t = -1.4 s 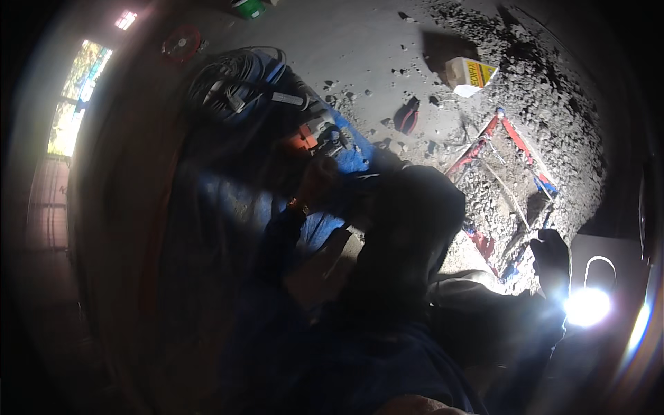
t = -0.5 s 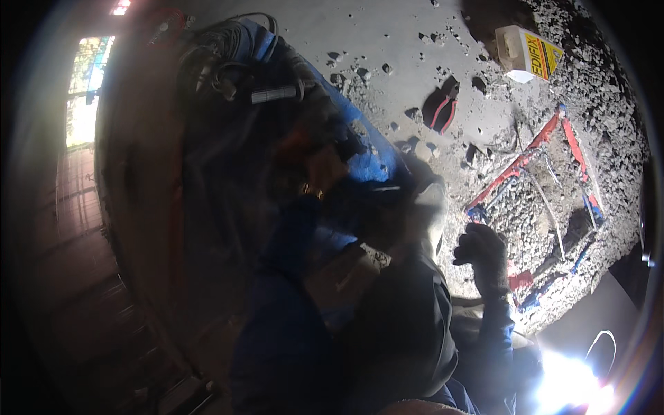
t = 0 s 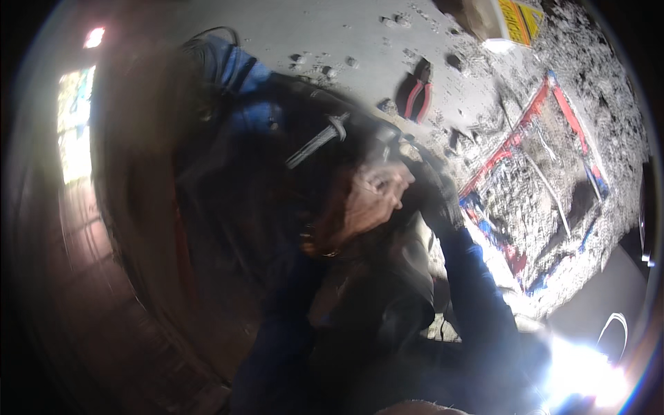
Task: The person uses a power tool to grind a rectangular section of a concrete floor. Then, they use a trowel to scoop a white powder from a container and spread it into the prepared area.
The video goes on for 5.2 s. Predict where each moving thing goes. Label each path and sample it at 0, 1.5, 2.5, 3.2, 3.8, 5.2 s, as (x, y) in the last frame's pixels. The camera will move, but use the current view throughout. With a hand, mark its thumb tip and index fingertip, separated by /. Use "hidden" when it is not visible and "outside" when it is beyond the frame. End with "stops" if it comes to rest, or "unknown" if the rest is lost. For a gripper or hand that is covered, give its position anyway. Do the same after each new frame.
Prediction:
orange and grey rotary hammer: (379, 156) (518, 343) (523, 321) (520, 294) stops
left hand: (401, 186)/(404, 178) (515, 285)/(523, 268) (518, 271)/(518, 265) (517, 259)/(515, 241) (517, 248)/(515, 242) (510, 244)/(511, 226)
right hand: (416, 179)/(408, 165) (518, 376)/(527, 362) (520, 355)/(522, 350) (518, 329)/(518, 325) (517, 324)/(516, 320) (515, 333)/(524, 325)

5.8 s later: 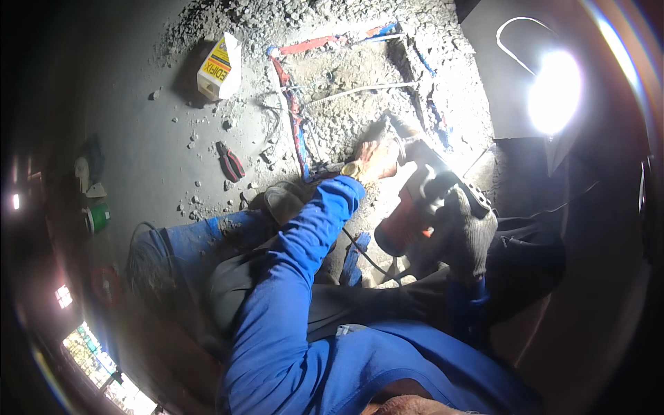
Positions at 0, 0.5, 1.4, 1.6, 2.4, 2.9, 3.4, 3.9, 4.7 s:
orange and grey rotary hammer: (424, 182) (427, 170) (434, 186) (436, 189) (429, 188) (425, 183) (433, 185) (447, 201) (414, 156)
left hand: (398, 160)/(389, 151) (404, 152)/(396, 146) (414, 155)/(411, 154) (417, 156)/(414, 155) (410, 155)/(410, 155) (404, 151)/(406, 152) (412, 168)/(393, 149) (422, 181)/(414, 163) (394, 130)/(391, 130)
right hand: (454, 191)/(450, 189) (460, 172)/(453, 172) (476, 194)/(469, 197) (476, 200)/(469, 202) (464, 201)/(463, 199) (460, 191)/(461, 190) (475, 192)/(469, 188) (493, 224)/(483, 222) (452, 161)/(447, 159)

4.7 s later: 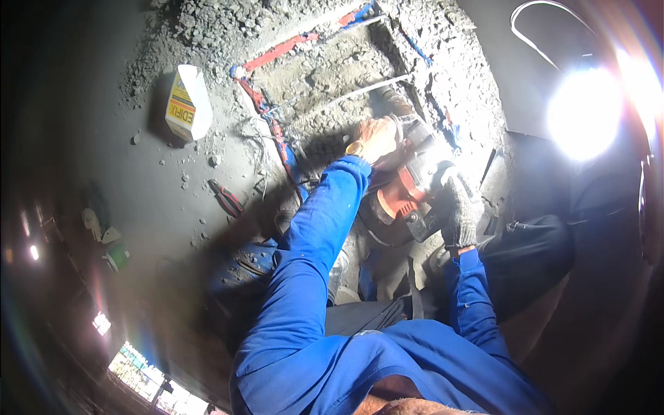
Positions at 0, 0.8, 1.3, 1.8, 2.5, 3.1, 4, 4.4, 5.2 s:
orange and grey rotary hammer: (417, 168) (444, 217) (417, 189) (429, 185) (421, 181) (416, 195) (430, 208) (416, 198) (396, 183)
left hand: (391, 134)/(388, 133) (419, 197)/(397, 170) (404, 172)/(380, 163) (404, 170)/(402, 158) (391, 157)/(389, 155) (379, 175)/(373, 166) (392, 192)/(390, 188) (381, 181)/(374, 176) (366, 162)/(362, 156)
right hand: (460, 178)/(454, 174) (500, 252)/(488, 239) (454, 204)/(450, 195) (478, 197)/(474, 198) (464, 190)/(458, 186) (472, 208)/(462, 202) (465, 225)/(461, 221) (454, 211)/(450, 205) (450, 185)/(443, 182)

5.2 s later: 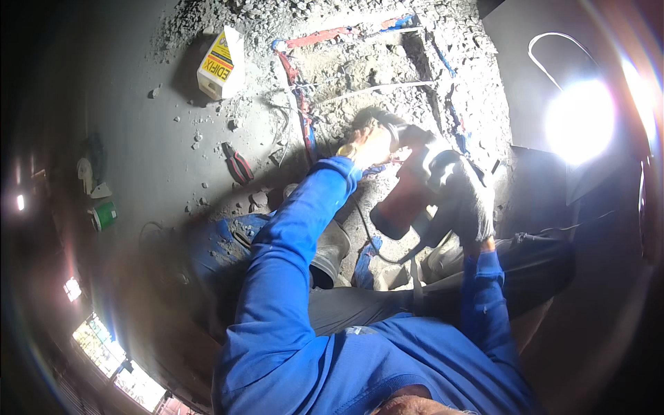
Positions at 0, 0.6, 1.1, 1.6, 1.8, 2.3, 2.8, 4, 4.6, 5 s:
orange and grey rotary hammer: (417, 168) (441, 169) (438, 168) (436, 161) (406, 165) (456, 185) (425, 160) (432, 162) (410, 154) (394, 160)
left hand: (388, 150)/(385, 144) (407, 147)/(407, 142) (408, 146)/(409, 141) (399, 144)/(403, 139) (380, 147)/(372, 138) (419, 163)/(407, 150) (391, 148)/(390, 145) (397, 145)/(394, 146) (379, 141)/(373, 138) (360, 135)/(359, 134)
right hand: (470, 169)/(463, 167) (490, 163)/(480, 167) (488, 164)/(478, 170) (483, 156)/(473, 155) (459, 164)/(453, 161) (503, 195)/(494, 193) (463, 165)/(462, 162) (471, 161)/(474, 155) (441, 162)/(443, 152) (431, 185)/(428, 177)

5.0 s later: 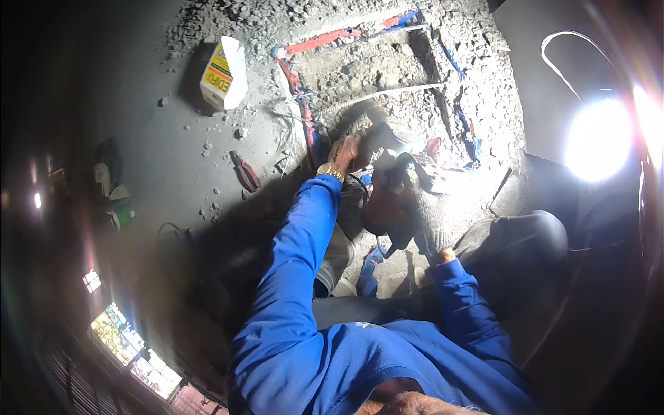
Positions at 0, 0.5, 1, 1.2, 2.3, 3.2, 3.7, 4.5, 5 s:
orange and grey rotary hammer: (392, 171) (418, 181) (439, 217) (436, 207) (450, 177) (429, 175) (463, 202) (460, 181) (453, 181)
left hand: (360, 143)/(360, 142) (385, 159)/(380, 152) (401, 188)/(394, 179) (407, 180)/(401, 172) (417, 159)/(416, 154) (399, 156)/(396, 153) (428, 178)/(414, 166) (431, 167)/(420, 156) (417, 164)/(420, 161)
right hand: (426, 201)/(425, 192) (449, 198)/(453, 188) (471, 243)/(469, 242) (467, 235)/(463, 237) (490, 184)/(483, 177) (464, 187)/(460, 181) (506, 205)/(498, 194) (490, 183)/(493, 171) (490, 194)/(491, 185)

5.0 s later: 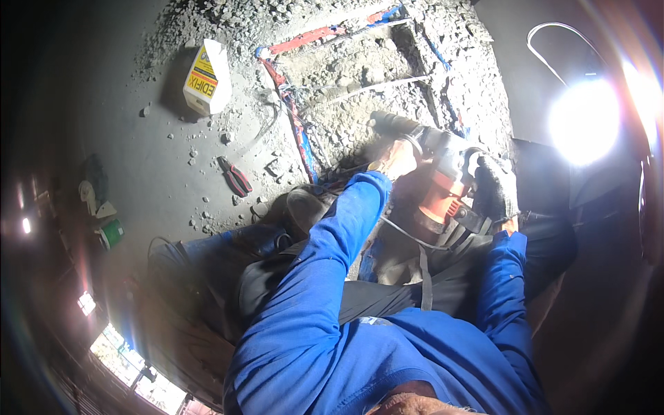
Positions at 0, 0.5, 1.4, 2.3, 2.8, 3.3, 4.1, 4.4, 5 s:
orange and grey rotary hammer: (447, 169) (404, 169) (463, 161) (438, 184) (443, 182) (430, 179) (453, 196) (457, 183) (440, 154)
left hand: (409, 155)/(411, 152) (375, 148)/(372, 143) (423, 143)/(420, 142) (393, 163)/(391, 157) (412, 160)/(424, 152) (393, 169)/(399, 157) (408, 172)/(408, 168) (417, 155)/(414, 159) (401, 140)/(402, 137)
right hand: (487, 180)/(487, 171) (462, 183)/(462, 174) (490, 157)/(491, 145) (488, 202)/(491, 191) (472, 199)/(476, 191) (457, 181)/(459, 172) (504, 235)/(505, 225) (494, 198)/(492, 192) (474, 159)/(481, 147)

